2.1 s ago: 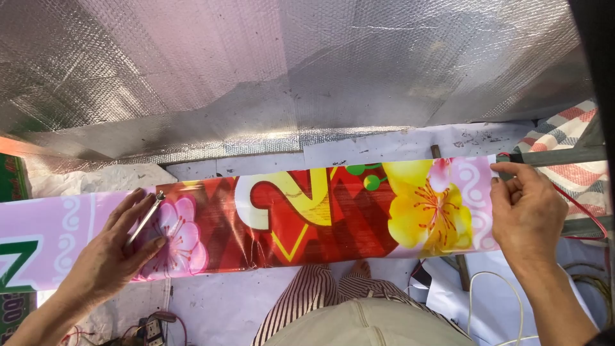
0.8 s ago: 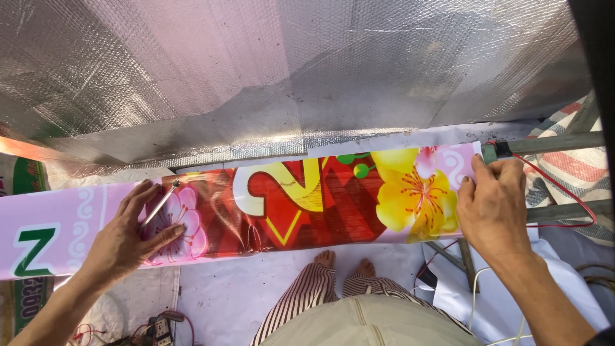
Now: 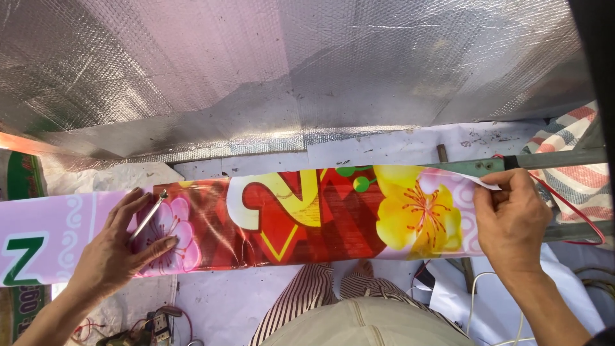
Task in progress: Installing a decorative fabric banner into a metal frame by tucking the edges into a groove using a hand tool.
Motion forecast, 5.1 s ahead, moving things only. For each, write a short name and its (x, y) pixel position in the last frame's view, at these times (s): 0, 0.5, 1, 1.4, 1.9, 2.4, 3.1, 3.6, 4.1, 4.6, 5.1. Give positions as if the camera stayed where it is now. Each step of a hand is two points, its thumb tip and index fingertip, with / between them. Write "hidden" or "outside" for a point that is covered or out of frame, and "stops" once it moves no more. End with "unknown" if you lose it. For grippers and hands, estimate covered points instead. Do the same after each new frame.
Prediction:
small metal screw: (164, 194) (161, 195) (161, 196) (163, 196) (161, 197) (163, 194) (163, 192) (157, 191) (159, 188) (165, 183) (166, 181)
right hand: (484, 190)/(488, 184) (485, 189)/(490, 183) (481, 184)/(515, 172) (476, 182)/(506, 180) (470, 175)/(517, 183) (474, 176)/(516, 182) (478, 176)/(514, 183) (476, 180)/(523, 168) (477, 178)/(508, 174) stops

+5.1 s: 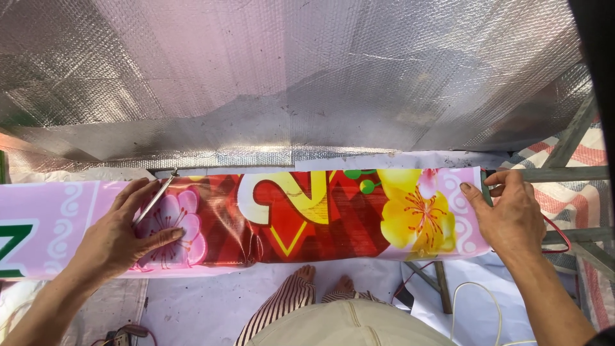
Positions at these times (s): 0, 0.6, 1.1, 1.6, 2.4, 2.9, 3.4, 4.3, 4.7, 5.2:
colorful floral printed banner: (265, 217) (269, 221) (260, 232) (251, 239) (267, 217) (270, 215) (272, 214) (267, 217) (274, 214) (319, 186)
screwdriver with blue and orange handle: (138, 220) (145, 220) (154, 218) (154, 216) (142, 215) (139, 218) (146, 212) (143, 217) (246, 144) (464, 169)
small metal screw: (175, 173) (183, 174) (192, 169) (186, 167) (462, 205) hidden hidden hidden hidden hidden
left hand: (178, 234)/(161, 182) (188, 237)/(163, 185) (189, 232)/(165, 184) (188, 231)/(162, 183) (182, 230)/(161, 181) (181, 231)/(164, 181) (180, 231)/(162, 182) (173, 233)/(171, 182) (254, 157)/(225, 159) (453, 188)/(449, 175)
right hand: (464, 185)/(492, 186) (255, 160)/(258, 130) (157, 189)/(187, 156) (179, 168)/(172, 169) (462, 213)/(449, 197) (475, 212)/(458, 201) (464, 216)/(454, 198) (472, 213)/(463, 186) (467, 212)/(466, 180) (473, 189)/(460, 189)

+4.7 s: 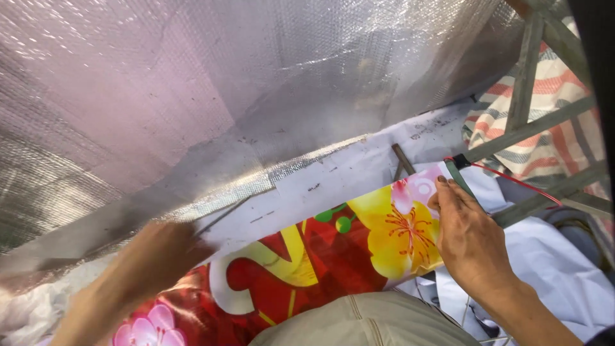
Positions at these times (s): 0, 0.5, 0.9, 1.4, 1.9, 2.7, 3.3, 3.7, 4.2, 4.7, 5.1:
colorful floral printed banner: (258, 293) (295, 240) (294, 248) (293, 254) (296, 261) (297, 260) (294, 256) (292, 247) (305, 244) (308, 241) (295, 260)
screwdriver with blue and orange handle: (200, 233) (432, 169) (426, 171) (427, 168) (427, 178) (431, 172) (433, 169) (428, 158) (441, 154) (439, 151) (424, 161)
left hand: (214, 243)/(183, 260) (428, 192)/(420, 178) (429, 182)/(423, 179) (433, 191)/(422, 167) (436, 177)/(432, 174) (437, 174)/(429, 166) (437, 181)/(435, 165) (432, 164)/(428, 160) (437, 166)/(435, 163) (433, 162)/(431, 159) (419, 171)/(417, 175)
right hand: (450, 218)/(437, 184) (447, 198)/(434, 199) (451, 197)/(441, 199) (460, 198)/(448, 200) (461, 207)/(449, 202) (467, 209)/(447, 189) (453, 201)/(444, 199) (455, 199)/(445, 198) (456, 201)/(446, 185) (453, 202)/(448, 186) (455, 202)/(444, 201)

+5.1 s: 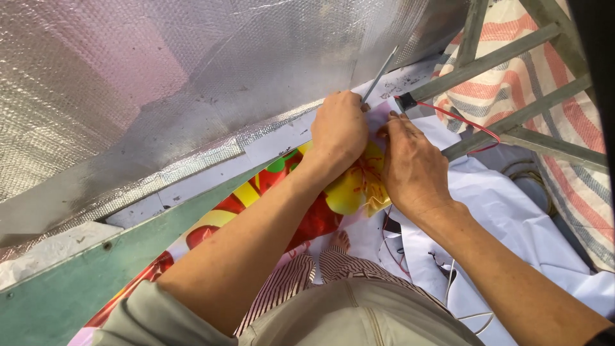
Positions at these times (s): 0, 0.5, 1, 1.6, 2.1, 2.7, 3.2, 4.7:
screwdriver with blue and orange handle: (364, 100) (363, 105) (372, 112) (375, 111) (372, 111) (376, 110) stops
left hand: (359, 110)/(358, 116) (353, 113)/(358, 117) (369, 124)/(368, 119) (378, 129)/(382, 105) (373, 130)/(380, 111) (376, 124)/(379, 96) (378, 122)/(384, 107) (375, 124)/(386, 104)
right hand: (391, 139)/(383, 140) (391, 137)/(383, 139) (389, 136)/(383, 132) (401, 133)/(387, 133) (407, 122)/(407, 118) (401, 120)/(395, 114) (397, 141)/(391, 135) (415, 106)/(410, 103)

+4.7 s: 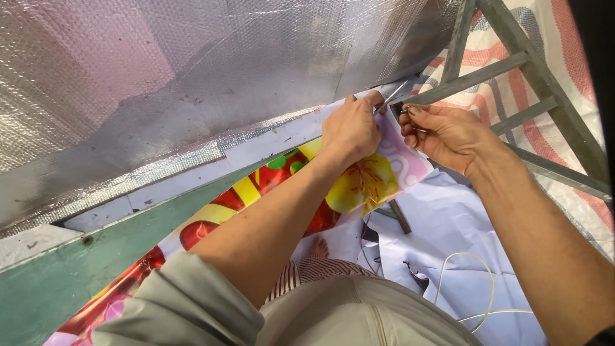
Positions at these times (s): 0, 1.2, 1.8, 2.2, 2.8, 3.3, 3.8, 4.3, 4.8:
small metal screw: (406, 111) (390, 109) (386, 112) (383, 114) (387, 112) (392, 110) (389, 113) (384, 113) (383, 110)
left hand: (372, 126)/(382, 109) (367, 127)/(373, 109) (368, 128)/(371, 111) (370, 130)/(369, 111) (370, 129)/(368, 112) (369, 127)/(368, 112) (368, 128)/(369, 111) (368, 127)/(373, 112) (368, 128)/(375, 114)
right hand: (409, 112)/(403, 110) (395, 111)/(394, 105) (389, 114)/(389, 108) (386, 120)/(386, 113) (388, 115)/(391, 109) (396, 113)/(394, 108) (391, 113)/(394, 109) (385, 116)/(389, 110) (383, 112)/(387, 108)

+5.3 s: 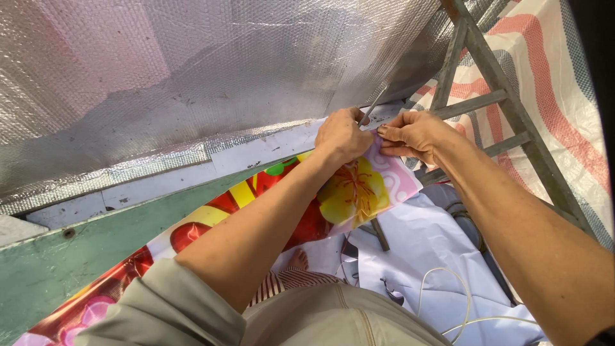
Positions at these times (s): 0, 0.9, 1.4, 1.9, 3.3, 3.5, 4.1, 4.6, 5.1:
colorful floral printed banner: (216, 215) (219, 236) (221, 234) (253, 185) (296, 227) (294, 229) (261, 186) (211, 229) (203, 232)
screwdriver with blue and orange handle: (361, 122) (259, 198) stops
left hand: (369, 135)/(367, 126) (311, 195)/(298, 160) (348, 178)/(333, 143) (383, 138)/(384, 128) (378, 138)/(381, 124) (377, 139)/(381, 124) (377, 140)/(377, 129) stops

